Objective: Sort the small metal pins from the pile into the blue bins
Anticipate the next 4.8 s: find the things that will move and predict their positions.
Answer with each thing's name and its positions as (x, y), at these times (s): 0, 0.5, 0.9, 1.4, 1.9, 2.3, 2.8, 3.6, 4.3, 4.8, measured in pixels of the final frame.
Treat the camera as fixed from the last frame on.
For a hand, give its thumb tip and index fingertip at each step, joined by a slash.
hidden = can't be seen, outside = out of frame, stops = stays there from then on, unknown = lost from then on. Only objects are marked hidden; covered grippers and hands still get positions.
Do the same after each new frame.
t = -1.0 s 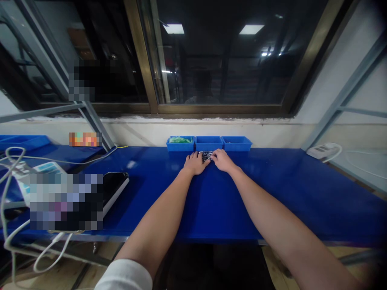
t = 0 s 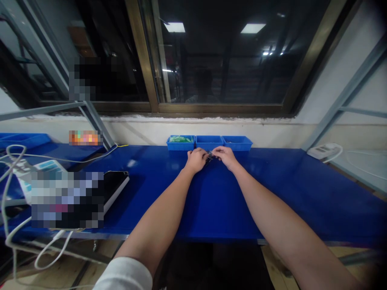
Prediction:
small metal pin: (211, 152) (230, 140) hidden hidden hidden hidden hidden hidden hidden hidden
small metal pin: hidden hidden hidden hidden hidden (210, 152) (208, 152) (229, 141) hidden hidden
left hand: (208, 154)/(208, 156) (206, 156)/(203, 152) (209, 159)/(204, 153) (211, 159)/(206, 154) (214, 164)/(207, 154) (209, 155)/(208, 155) (205, 151)/(206, 154) (206, 155)/(202, 151) (210, 160)/(204, 152) (210, 160)/(207, 155)
right hand: (213, 152)/(213, 153) (222, 149)/(228, 139) (216, 153)/(216, 149) (212, 157)/(211, 158) (213, 156)/(212, 157) (212, 151)/(213, 158) (210, 153)/(211, 152) (228, 147)/(229, 140) (213, 154)/(213, 149) (211, 158)/(210, 156)

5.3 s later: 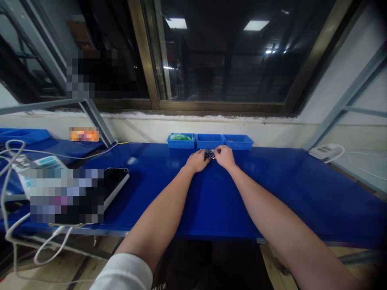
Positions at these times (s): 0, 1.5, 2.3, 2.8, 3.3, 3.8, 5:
small metal pin: (215, 151) (229, 141) hidden hidden hidden hidden hidden
left hand: (210, 158)/(207, 152) (206, 153)/(203, 148) (211, 161)/(204, 151) (212, 161)/(205, 151) (205, 148)/(205, 154) (204, 149)/(206, 151) (212, 159)/(204, 150)
right hand: (216, 151)/(215, 153) (228, 146)/(229, 139) (216, 154)/(215, 155) (214, 155)/(214, 157) (212, 151)/(211, 152) (212, 151)/(213, 151) (213, 156)/(213, 149)

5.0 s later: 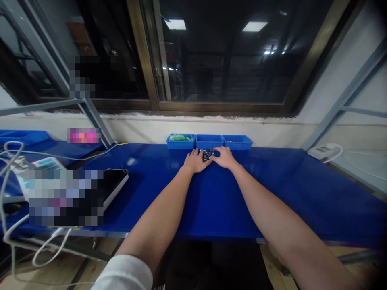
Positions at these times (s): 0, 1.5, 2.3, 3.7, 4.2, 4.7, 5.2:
left hand: (212, 159)/(203, 151) (212, 157)/(212, 151) (206, 152)/(207, 153) (209, 157)/(203, 151) (209, 158)/(205, 153) (209, 159)/(205, 153) (207, 151)/(207, 154)
right hand: (212, 156)/(213, 150) (209, 152)/(211, 153) (210, 149)/(213, 153) (214, 152)/(214, 149) (211, 157)/(209, 156) (213, 154)/(212, 155) (214, 148)/(213, 152)

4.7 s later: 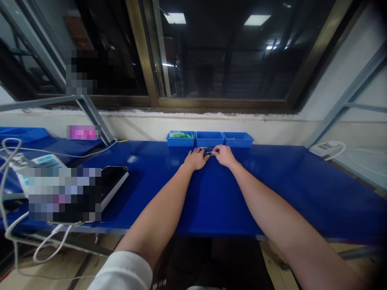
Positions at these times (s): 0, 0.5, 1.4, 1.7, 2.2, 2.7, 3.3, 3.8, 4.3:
small metal pin: (212, 152) (212, 148) (210, 149) (223, 143) hidden hidden hidden hidden hidden
left hand: (209, 156)/(205, 150) (208, 148)/(207, 152) (207, 151)/(207, 151) (206, 151)/(205, 145) (206, 152)/(203, 146) (207, 154)/(204, 151) (212, 154)/(204, 148) (205, 145)/(204, 152) (205, 147)/(206, 149)
right hand: (213, 152)/(212, 153) (214, 146)/(214, 150) (213, 149)/(213, 150) (221, 144)/(220, 145) (225, 146)/(231, 135) (210, 156)/(210, 153) (212, 151)/(212, 152) (209, 148)/(212, 154) (211, 149)/(213, 148)

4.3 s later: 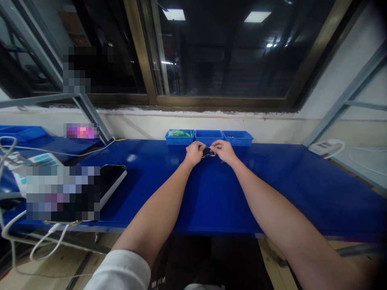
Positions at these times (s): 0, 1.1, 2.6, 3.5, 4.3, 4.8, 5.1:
small metal pin: (208, 147) (233, 138) hidden hidden hidden hidden hidden
left hand: (204, 146)/(205, 148) (199, 145)/(199, 142) (207, 146)/(205, 153) unknown
right hand: (210, 147)/(212, 147) (233, 142)/(234, 137) (210, 149)/(209, 148) (214, 143)/(215, 145) (219, 151)/(215, 150) (217, 154)/(216, 155) (222, 148)/(219, 147)

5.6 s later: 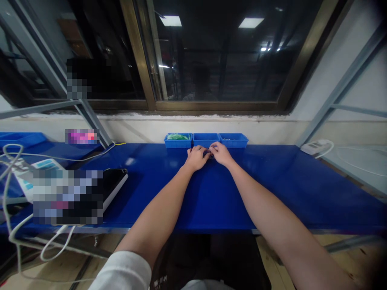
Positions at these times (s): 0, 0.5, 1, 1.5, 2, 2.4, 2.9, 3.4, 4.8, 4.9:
small metal pin: (209, 150) (208, 150) (208, 151) (227, 141) hidden hidden hidden hidden hidden hidden
left hand: (210, 154)/(208, 152) (208, 153)/(207, 154) (206, 153)/(206, 154) (202, 151)/(202, 149) (203, 155)/(201, 150) (205, 157)/(201, 150) (207, 153)/(205, 152) (206, 154)/(206, 155) (203, 156)/(197, 155) (203, 157)/(197, 156)
right hand: (211, 149)/(209, 148) (209, 149)/(209, 147) (210, 151)/(210, 151) (227, 143)/(228, 140) (219, 152)/(218, 148) (211, 158)/(210, 157) (212, 151)/(211, 154) (208, 153)/(209, 152) (207, 158)/(209, 152) (207, 158)/(208, 154)

